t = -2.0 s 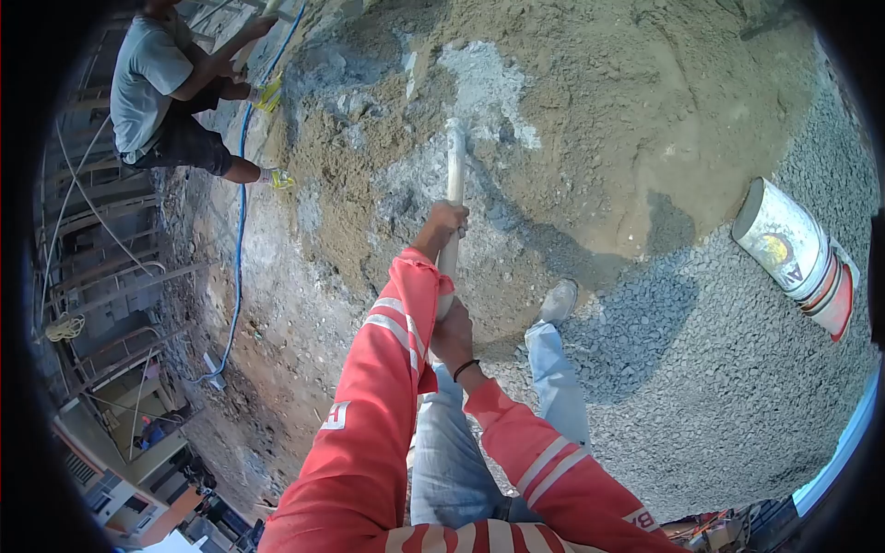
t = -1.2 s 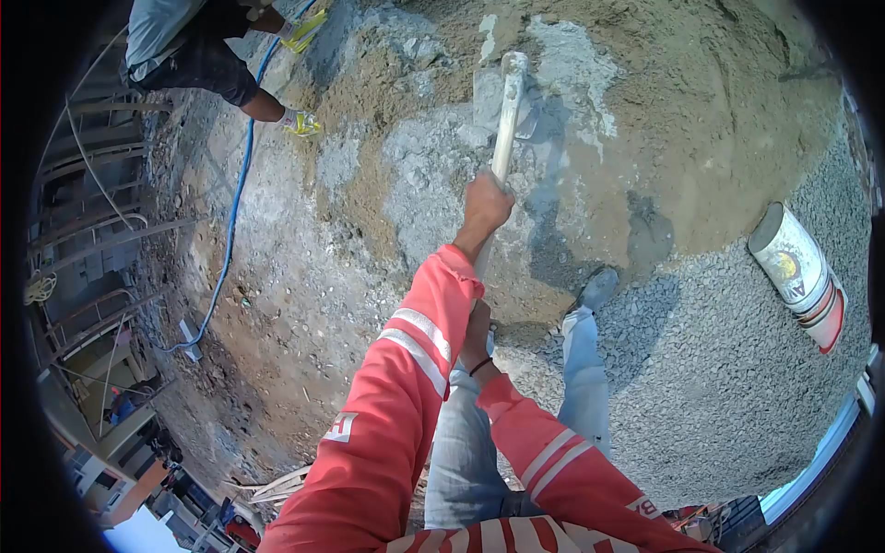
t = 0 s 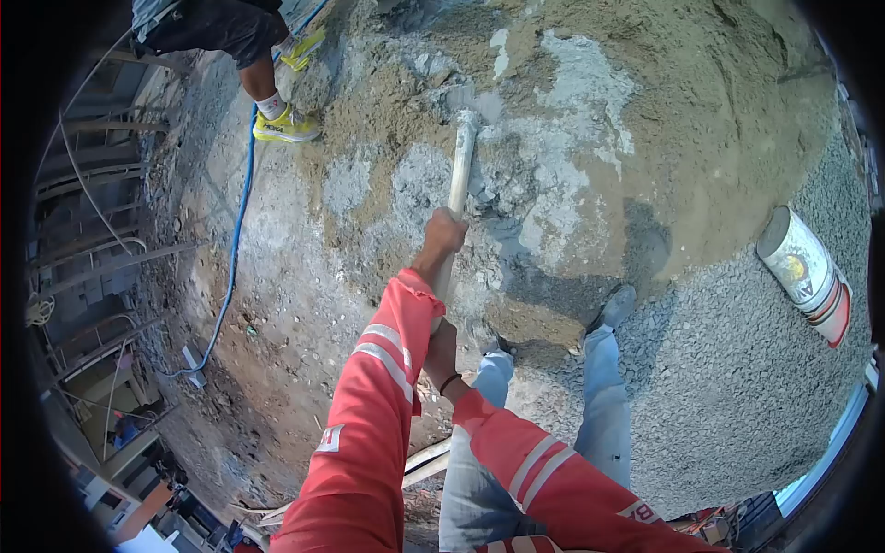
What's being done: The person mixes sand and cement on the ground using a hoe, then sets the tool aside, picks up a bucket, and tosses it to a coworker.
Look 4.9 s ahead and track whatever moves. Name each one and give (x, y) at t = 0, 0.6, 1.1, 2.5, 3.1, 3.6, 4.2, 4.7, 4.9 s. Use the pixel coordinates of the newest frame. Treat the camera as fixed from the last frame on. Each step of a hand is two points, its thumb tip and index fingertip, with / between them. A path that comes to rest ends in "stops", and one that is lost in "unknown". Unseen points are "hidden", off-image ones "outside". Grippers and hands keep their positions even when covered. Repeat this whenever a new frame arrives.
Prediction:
wooden-handled hoe: (458, 191) (439, 86) (511, 159) (387, 213) (448, 71) (438, 192) (446, 242) (751, 288) (696, 325)
left hand: (463, 222)/(451, 220) (479, 103)/(458, 98) (520, 171)/(521, 176) (408, 256)/(399, 252) (473, 81)/(464, 81) (457, 216)/(458, 219) (482, 234)/(478, 241) (537, 404)/(525, 385) (466, 452)/(456, 440)
right hand: (407, 322)/(417, 317) (499, 243)/(502, 224) (502, 253)/(516, 258) (387, 369)/(398, 357) (501, 175)/(508, 161) (437, 319)/(452, 303) (520, 382)/(538, 363) (722, 337)/(727, 334) (673, 358)/(675, 360)

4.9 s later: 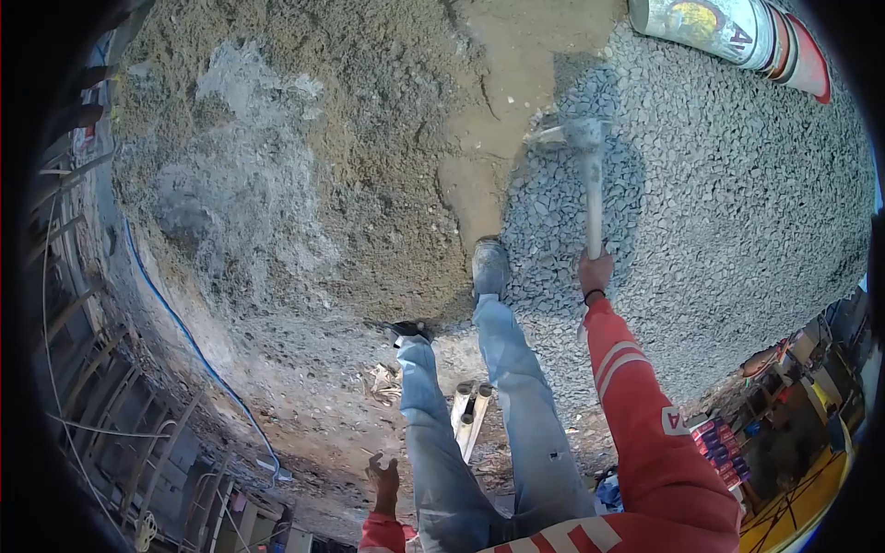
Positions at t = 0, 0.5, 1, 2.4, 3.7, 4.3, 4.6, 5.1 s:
wooden-handled hoe: (593, 180) (621, 175) (460, 269) (256, 9) outside (164, 39) outside outside
left hand: (396, 459)/(383, 452) (390, 482)/(382, 477) (502, 313)/(491, 296) (270, 4)/(275, 8) outside (197, 13)/(190, 33) outside outside
right hand: (583, 243)/(589, 243) (607, 241)/(611, 241) (557, 427)/(579, 404) outside outside (283, 25)/(286, 12) outside outside

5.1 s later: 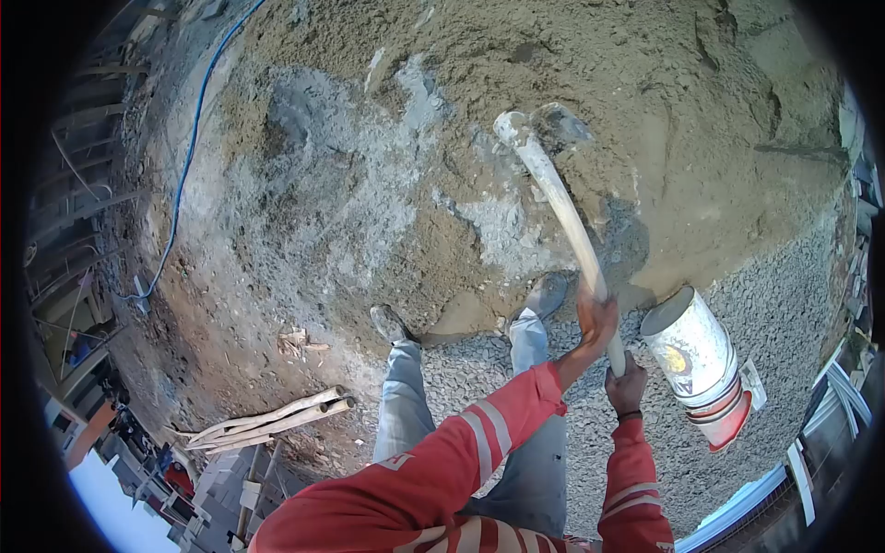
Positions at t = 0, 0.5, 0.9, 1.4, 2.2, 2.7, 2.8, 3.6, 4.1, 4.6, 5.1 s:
wooden-handled hoe: (563, 207) (440, 170) (417, 253) (422, 291) (446, 142) (552, 208) (534, 207) (512, 207) (594, 135) (604, 204) (547, 113)
left hand: (606, 290)/(591, 276) (456, 192)/(444, 191) (432, 336)/(421, 324) (449, 328)/(442, 330) (470, 157)/(468, 163) (609, 225)/(596, 230) (614, 227)/(603, 239) (598, 217)/(584, 228) (608, 150)/(599, 153) (678, 219)/(669, 229) (561, 134)/(545, 136)
right hand: (610, 367)/(620, 347) (432, 274)/(447, 267) (426, 397)/(433, 381) (447, 404)/(454, 396) (501, 233)/(506, 220) (634, 346)/(639, 322) (630, 351)/(635, 326) (646, 332)/(648, 302) (656, 215)/(653, 201) (685, 326)/(686, 305) (595, 189)/(596, 174)

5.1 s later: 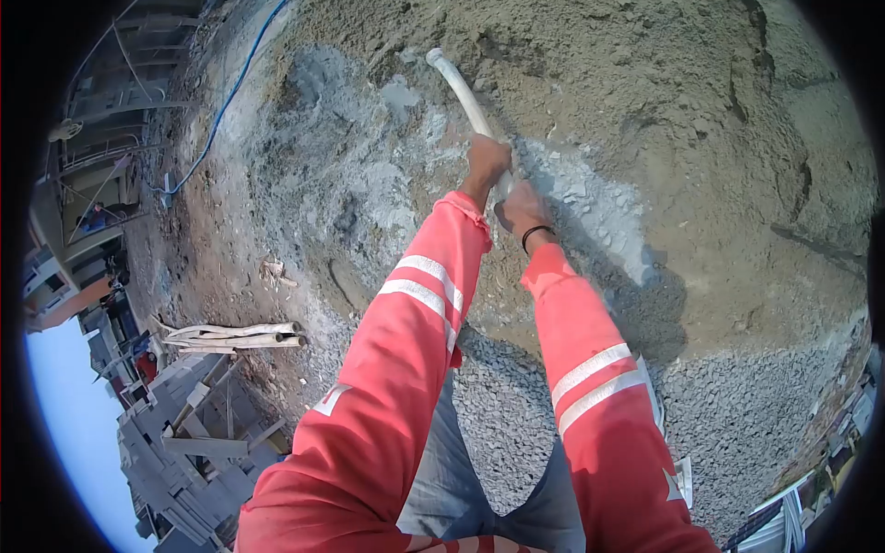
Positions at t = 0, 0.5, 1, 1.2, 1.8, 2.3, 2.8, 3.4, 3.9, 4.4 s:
wooden-handled hoe: (477, 118) (524, 223) (411, 74) (562, 137) (590, 237) (413, 68) (397, 148) (254, 167) (373, 191) (528, 236)
left hand: (498, 142)/(483, 142) (557, 228)/(553, 234) (481, 102)/(453, 104) (580, 162)/(567, 163) (626, 254)/(615, 260) (445, 96)/(418, 88) (420, 162)/(421, 168) (271, 196)/(264, 195) (405, 195)/(406, 201) (550, 218)/(553, 219)
right hand: (498, 203)/(511, 188) (580, 397)/(595, 375) (529, 181)/(533, 157) (590, 230)/(600, 219) (613, 394)/(621, 388) (451, 165)/(459, 156) (375, 277)/(395, 260) (322, 288)/(328, 268) (415, 266)/(424, 253) (649, 367)/(654, 335)

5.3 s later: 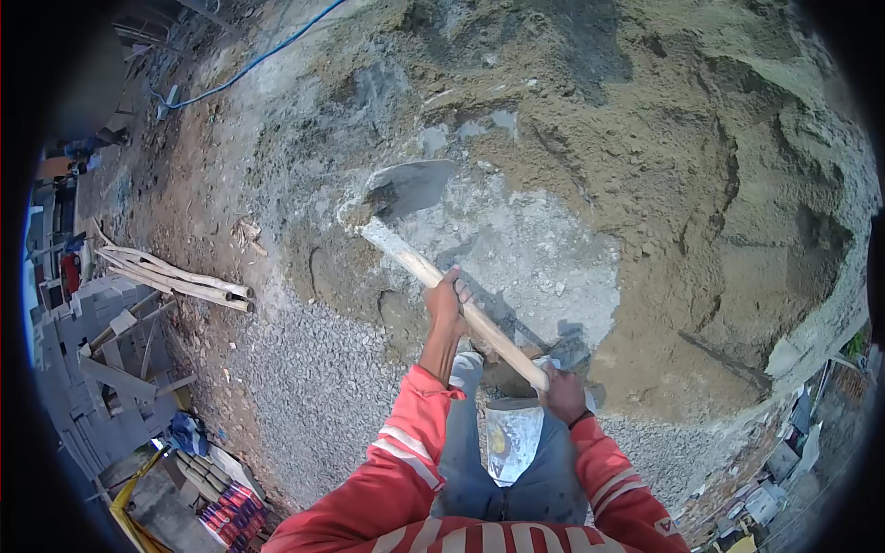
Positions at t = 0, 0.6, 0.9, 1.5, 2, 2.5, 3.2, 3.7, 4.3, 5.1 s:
wooden-handled hoe: (429, 274) (549, 138) (609, 152) (631, 183) (531, 126) (625, 149) (573, 44) (569, 150) (630, 134) (514, 94)
left hand: (457, 266)/(456, 271) (564, 146)/(559, 150) (621, 153)/(619, 157) (676, 189)/(673, 195) (545, 145)/(527, 142) (609, 143)/(610, 146) (603, 58)/(589, 58) (582, 179)/(564, 176) (602, 123)/(600, 125) (523, 107)/(514, 110)
right hand: (542, 383)/(547, 366) (606, 182)/(600, 173) (671, 206)/(666, 195) (705, 280)/(704, 265) (566, 189)/(567, 183) (695, 210)/(691, 211) (618, 140)/(616, 123) (592, 217)/(598, 212) (710, 177)/(707, 175) (545, 157)/(547, 148)

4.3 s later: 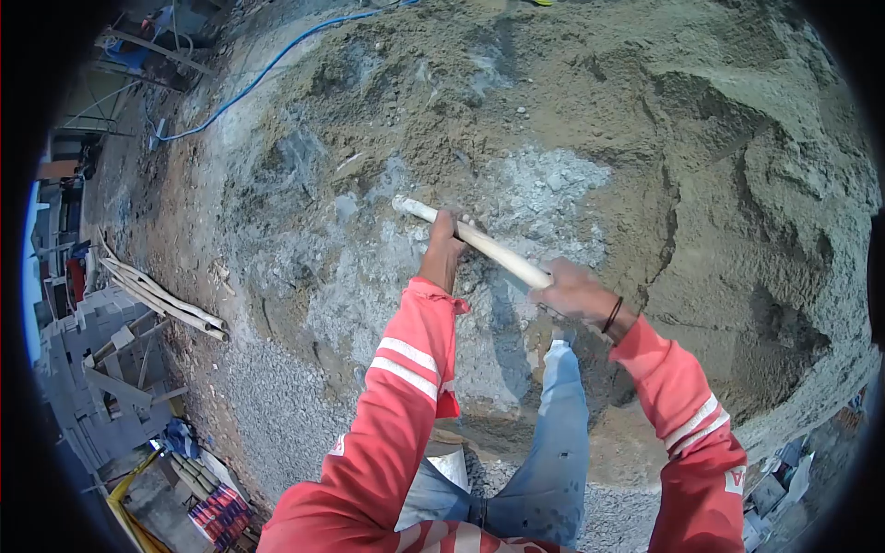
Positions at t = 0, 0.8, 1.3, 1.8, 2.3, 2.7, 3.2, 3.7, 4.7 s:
wooden-handled hoe: (460, 231) (381, 174) (421, 317) (375, 331) (451, 392) (421, 297) (459, 402) (384, 323) (466, 303)
left hand: (458, 204)/(459, 205) (397, 183)/(389, 187) (435, 343)/(431, 341) (402, 336)/(398, 334) (470, 425)/(464, 416) (442, 307)/(436, 306) (474, 444)/(464, 434) (407, 336)/(399, 332) (481, 312)/(474, 311)
right hand: (540, 297)/(545, 288) (410, 242)/(417, 229) (437, 440)/(451, 424) (436, 429)/(442, 412) (476, 493)/(488, 479) (459, 390)/(466, 375) (470, 496)/(479, 483) (427, 406)/(433, 392) (492, 379)/(499, 366)

